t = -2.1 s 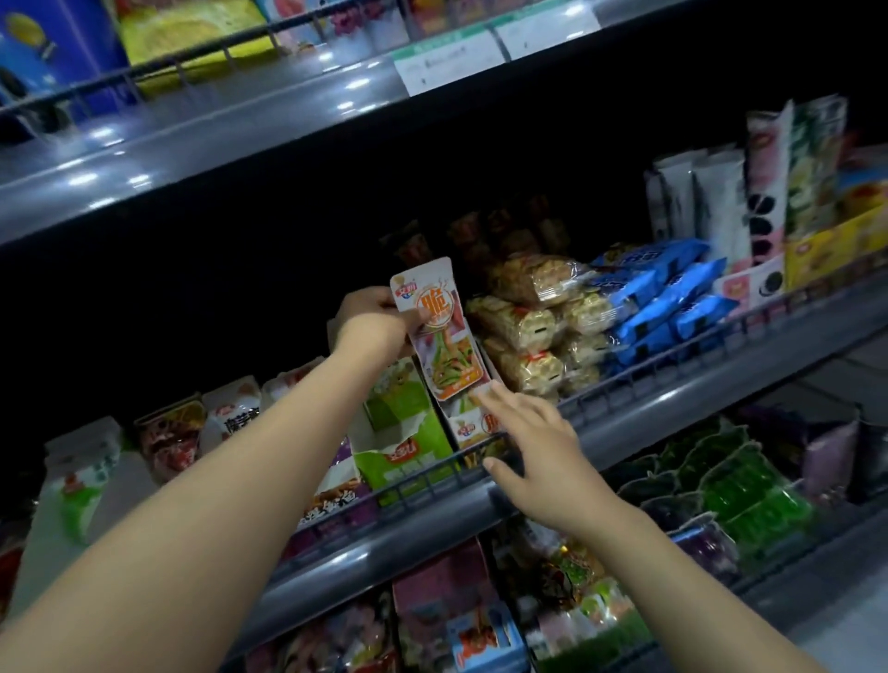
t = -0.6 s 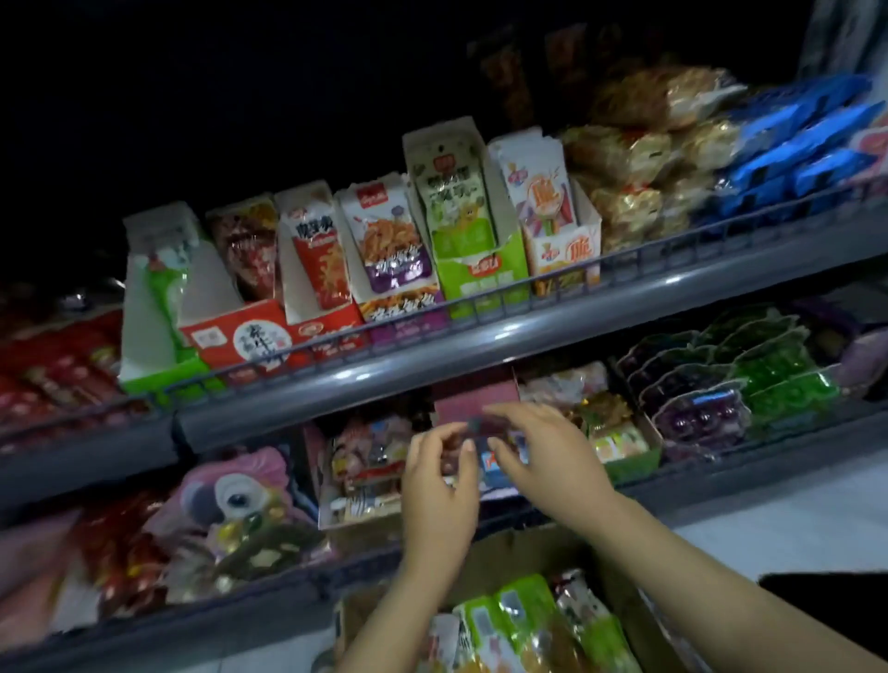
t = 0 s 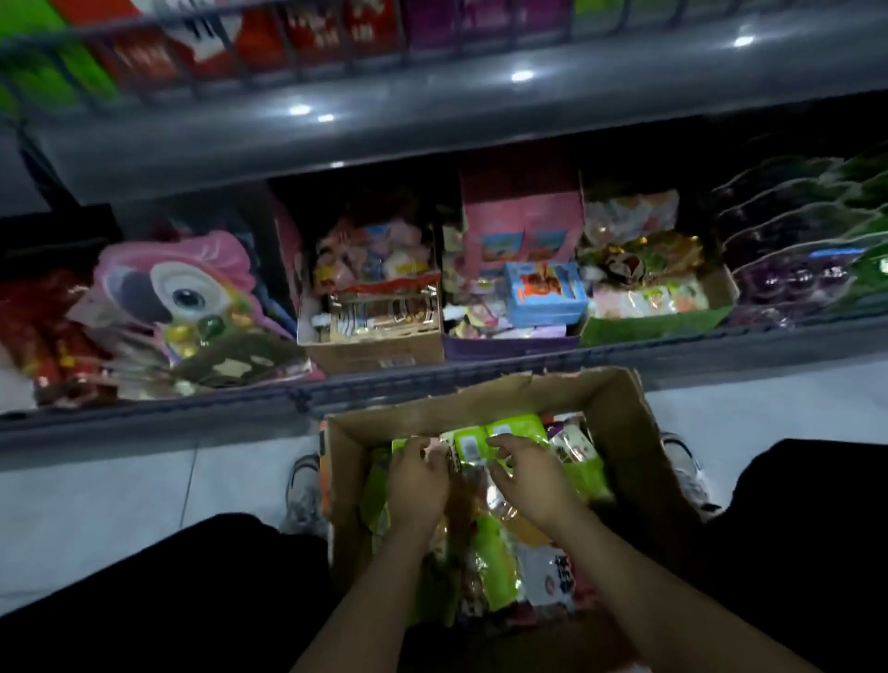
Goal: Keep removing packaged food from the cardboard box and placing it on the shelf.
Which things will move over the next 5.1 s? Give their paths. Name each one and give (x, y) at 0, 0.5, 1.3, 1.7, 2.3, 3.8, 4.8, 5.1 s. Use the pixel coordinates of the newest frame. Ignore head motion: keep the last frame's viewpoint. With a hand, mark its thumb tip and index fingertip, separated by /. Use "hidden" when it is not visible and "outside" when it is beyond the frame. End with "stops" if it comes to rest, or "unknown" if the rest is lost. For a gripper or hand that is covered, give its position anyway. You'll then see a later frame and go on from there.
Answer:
white snack packet with red lettering: (436, 486) (421, 475) (474, 480) (508, 440) outside outside hidden hidden
left hand: (441, 446)/(434, 446) (422, 495)/(413, 484) (461, 481)/(459, 486) (493, 433)/(490, 431) (823, 48)/(774, 93) outside (506, 399)/(508, 387) (497, 442)/(493, 435)
right hand: (487, 458)/(486, 435) (463, 508)/(467, 488) (486, 499)/(485, 496) (525, 467)/(533, 475) outside outside (577, 411)/(572, 385) (558, 462)/(556, 441)

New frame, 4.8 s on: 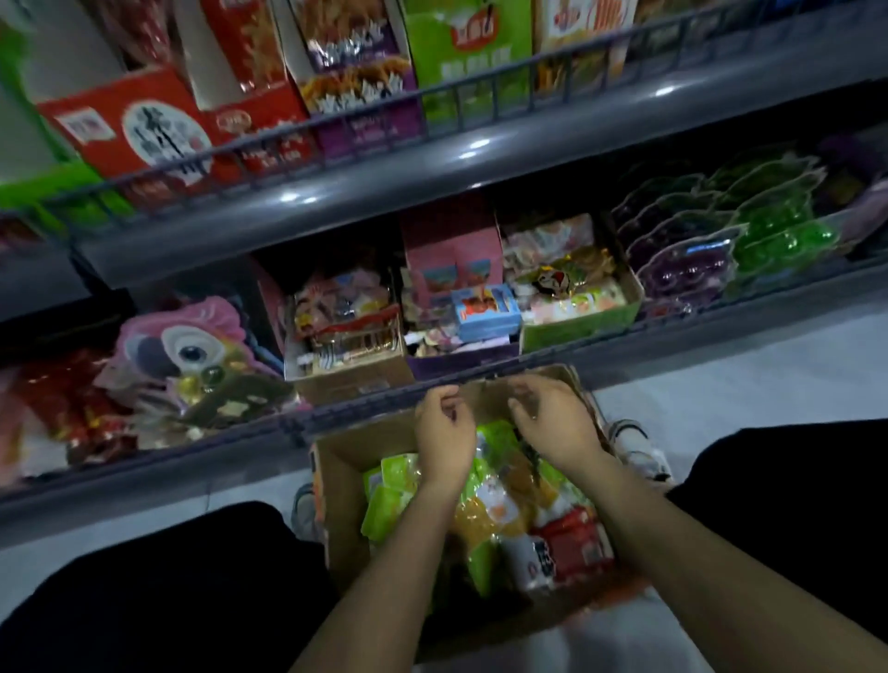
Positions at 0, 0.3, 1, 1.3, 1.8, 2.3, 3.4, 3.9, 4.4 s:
green and white snack pouch: (497, 444) (497, 444) (494, 447) (496, 441) (494, 429) (494, 391) outside outside outside
left hand: (455, 400)/(457, 390) (462, 442)/(461, 437) (479, 455)/(471, 451) (472, 437)/(476, 445) (444, 412)/(462, 425) (470, 437)/(458, 403) outside outside outside
right hand: (511, 401)/(508, 380) (516, 452)/(515, 436) (507, 458)/(519, 446) (521, 449)/(523, 444) (533, 405)/(521, 424) (537, 410)/(522, 395) (518, 12)/outside (498, 29)/outside (498, 42)/outside

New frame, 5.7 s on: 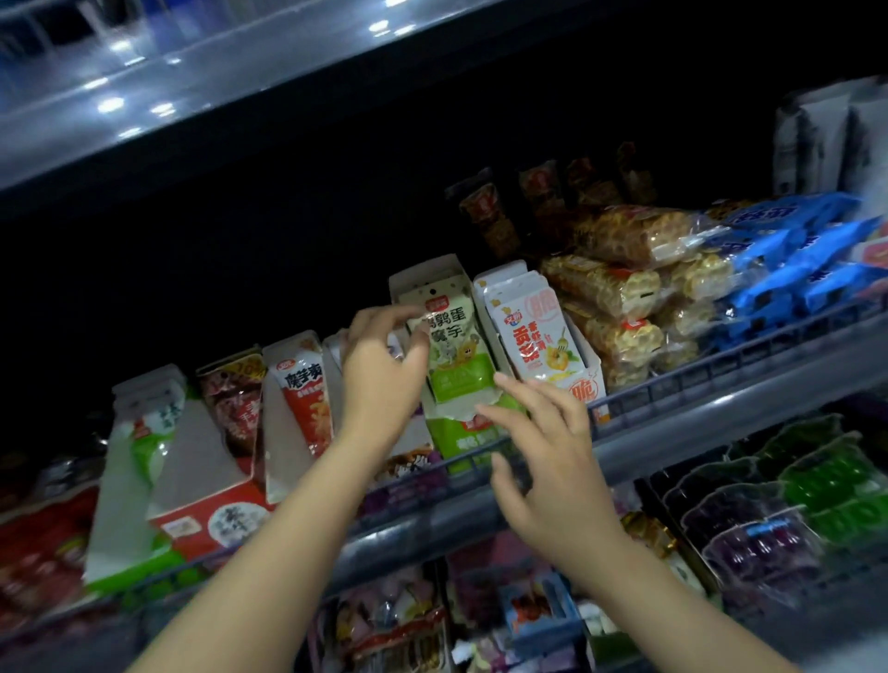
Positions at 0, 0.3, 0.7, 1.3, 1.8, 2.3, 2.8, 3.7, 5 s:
green and white snack pouch: outside outside outside outside outside outside outside outside (419, 307)
left hand: (422, 324)/(426, 311) (437, 525)/(456, 505) outside outside outside outside outside outside (401, 269)/(376, 258)
right hand: (495, 452)/(474, 408) (515, 548)/(508, 506) outside outside outside outside outside outside (469, 432)/(470, 378)

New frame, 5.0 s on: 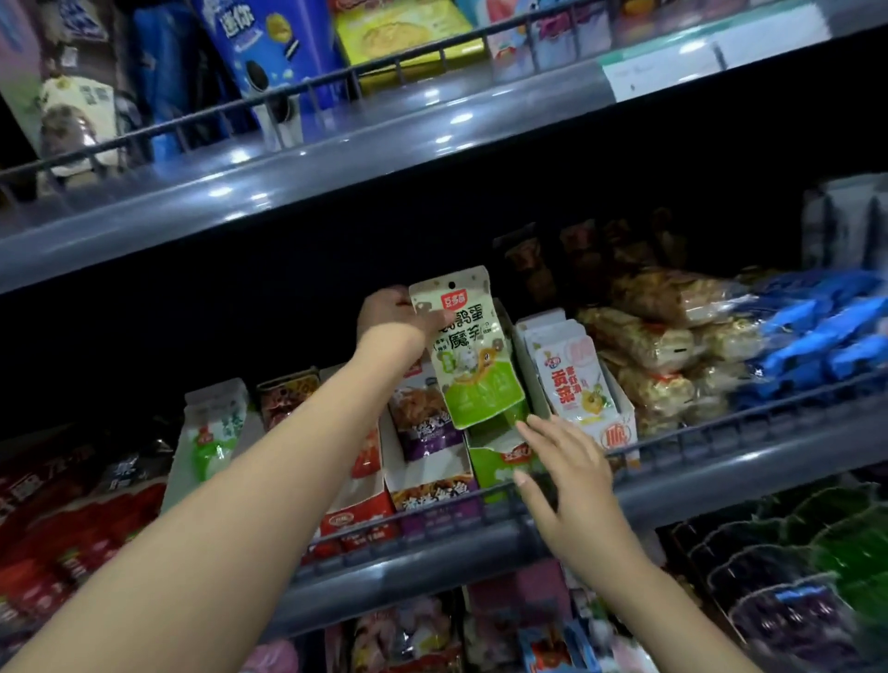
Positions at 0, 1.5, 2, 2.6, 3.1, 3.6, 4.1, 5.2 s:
green and white snack pouch: (466, 347) (495, 377) stops
left hand: (455, 312)/(433, 301) (482, 353)/(471, 315) (483, 348)/(463, 316) (458, 523)/(457, 484) outside outside outside outside
right hand: (510, 465)/(512, 415) (510, 473)/(505, 415) (510, 478)/(505, 420) (515, 594)/(507, 532) outside outside outside outside

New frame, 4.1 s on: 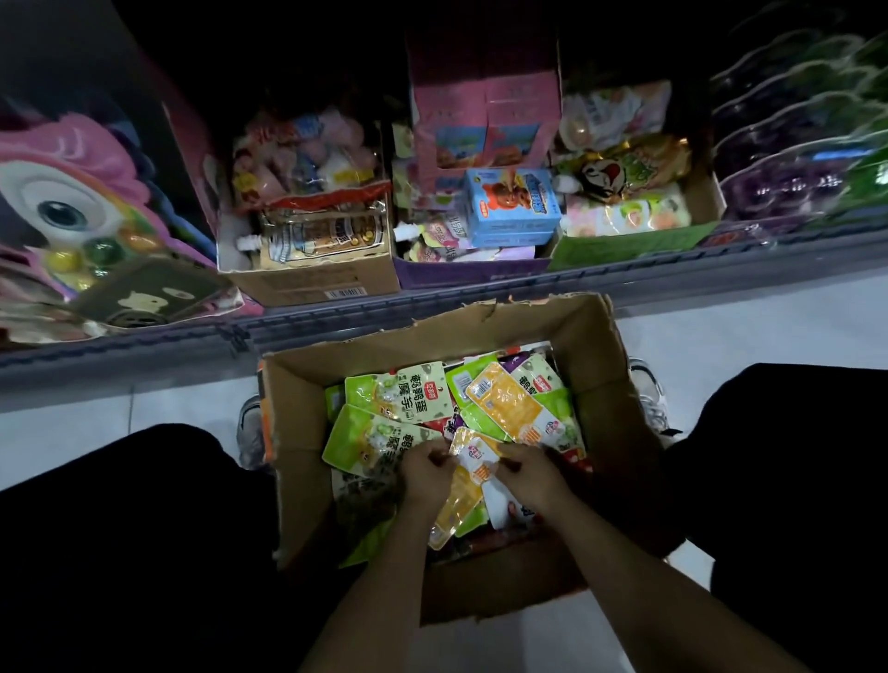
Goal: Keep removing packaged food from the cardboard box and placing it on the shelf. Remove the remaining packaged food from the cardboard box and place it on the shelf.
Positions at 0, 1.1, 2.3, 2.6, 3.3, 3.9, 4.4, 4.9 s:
white and orange snack packet: (462, 486) (494, 388) hidden hidden hidden outside hidden hidden
left hand: (450, 470)/(452, 457) (490, 350)/(481, 325) unknown
right hand: (484, 462)/(496, 448) (535, 305)/(532, 318) unknown

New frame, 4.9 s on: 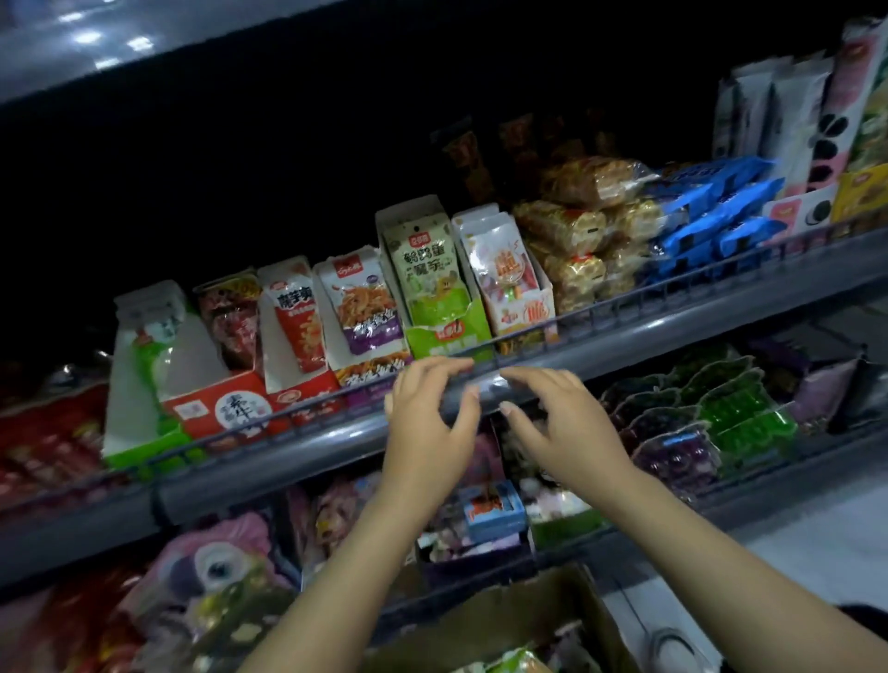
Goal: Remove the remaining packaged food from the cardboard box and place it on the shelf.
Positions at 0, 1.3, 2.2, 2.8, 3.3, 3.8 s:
white and orange snack packet: hidden outside outside (480, 596) (460, 447) (473, 340)
left hand: (474, 383)/(478, 362) outside (498, 666)/outside (482, 639)/(445, 572) (443, 442)/(442, 436) (464, 320)/(459, 312)
right hand: (500, 399)/(497, 363) outside outside (498, 603)/(512, 591) (476, 446)/(484, 422) (493, 337)/(491, 308)

